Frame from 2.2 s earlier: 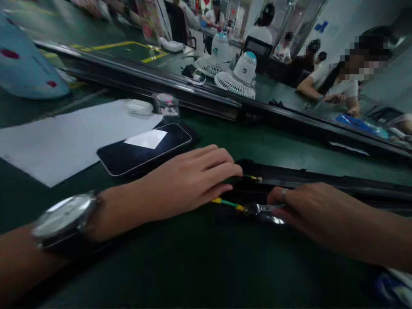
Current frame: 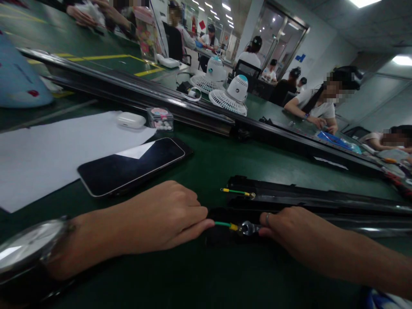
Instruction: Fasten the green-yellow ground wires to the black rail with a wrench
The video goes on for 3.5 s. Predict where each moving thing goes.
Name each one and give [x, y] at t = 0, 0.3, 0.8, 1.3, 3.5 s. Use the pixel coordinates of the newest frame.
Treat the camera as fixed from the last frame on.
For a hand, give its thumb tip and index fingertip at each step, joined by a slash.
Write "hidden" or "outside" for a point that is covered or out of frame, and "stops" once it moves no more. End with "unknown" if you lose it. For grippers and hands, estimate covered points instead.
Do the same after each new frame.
left hand: [208, 223]/[194, 229] [207, 220]/[194, 227] [209, 217]/[197, 225] [210, 221]/[196, 226] [211, 217]/[201, 222]
right hand: [262, 232]/[269, 240] [261, 230]/[268, 238] [260, 232]/[265, 232] [260, 231]/[265, 236] [253, 241]/[262, 232]

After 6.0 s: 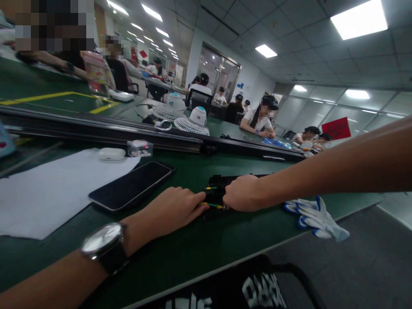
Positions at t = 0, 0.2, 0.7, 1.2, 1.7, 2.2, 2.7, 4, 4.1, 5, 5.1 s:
small silver wrench: hidden hidden hidden [236, 205] [227, 207] [226, 207] hidden [243, 204] [240, 205] [236, 205] [236, 205]
left hand: [204, 207]/[199, 207] [203, 209]/[199, 208] [202, 210]/[198, 211] [201, 211]/[198, 214] [199, 213]/[197, 216] [201, 213]/[197, 216] [201, 212]/[197, 215] [202, 211]/[198, 213] [202, 212]/[198, 214] [198, 217]/[197, 218] [198, 217]/[197, 219]
right hand: [234, 212]/[232, 203] [236, 214]/[233, 206] [236, 217]/[234, 210] [242, 198]/[242, 199] [235, 203]/[234, 203] [235, 203]/[236, 204] [234, 207]/[235, 207] [229, 215]/[235, 215] [232, 214]/[237, 213] [230, 206]/[239, 210] [230, 207]/[239, 211]

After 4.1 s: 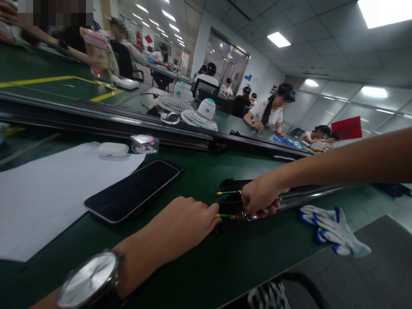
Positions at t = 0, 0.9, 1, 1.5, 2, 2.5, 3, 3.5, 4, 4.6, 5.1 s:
small silver wrench: [256, 214] [252, 214] [253, 214] [251, 215] [251, 215] [247, 215] [252, 217] stops
left hand: [214, 220]/[210, 221] [208, 224]/[208, 227] stops
right hand: [248, 224]/[252, 222] [245, 215]/[256, 221] [245, 215]/[256, 222] [244, 217]/[256, 220] [249, 214]/[257, 218] [248, 217]/[254, 218] [242, 218]/[253, 222] [233, 217]/[245, 218] [248, 208]/[257, 216] [248, 214]/[257, 221] [247, 215]/[260, 218]

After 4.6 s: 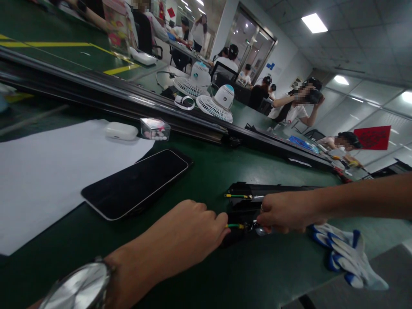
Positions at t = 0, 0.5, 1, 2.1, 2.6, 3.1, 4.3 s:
left hand: [219, 232]/[215, 235] [218, 232]/[214, 235] [218, 232]/[215, 234] [245, 217]/[248, 184] [260, 236]/[272, 185] [257, 237]/[270, 179] [242, 219]/[252, 222]

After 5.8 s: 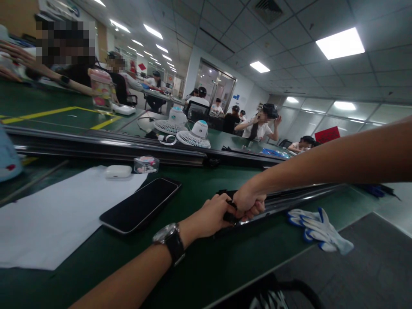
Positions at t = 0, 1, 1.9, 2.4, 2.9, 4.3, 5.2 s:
left hand: [233, 227]/[239, 221] [233, 225]/[237, 212] [234, 225]/[238, 214] unknown

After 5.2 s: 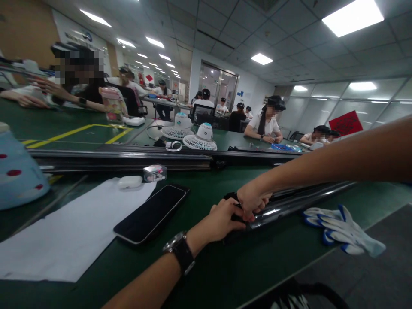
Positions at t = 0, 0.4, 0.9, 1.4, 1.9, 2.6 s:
left hand: [246, 229]/[250, 222] [244, 232]/[249, 220] [246, 231]/[247, 216] [243, 220]/[249, 222] [246, 225]/[251, 224] [245, 226]/[250, 225]
right hand: [247, 227]/[249, 222] [245, 229]/[245, 224] [235, 226]/[235, 220] [244, 219]/[244, 213] [252, 227]/[255, 222] [248, 225]/[253, 220]

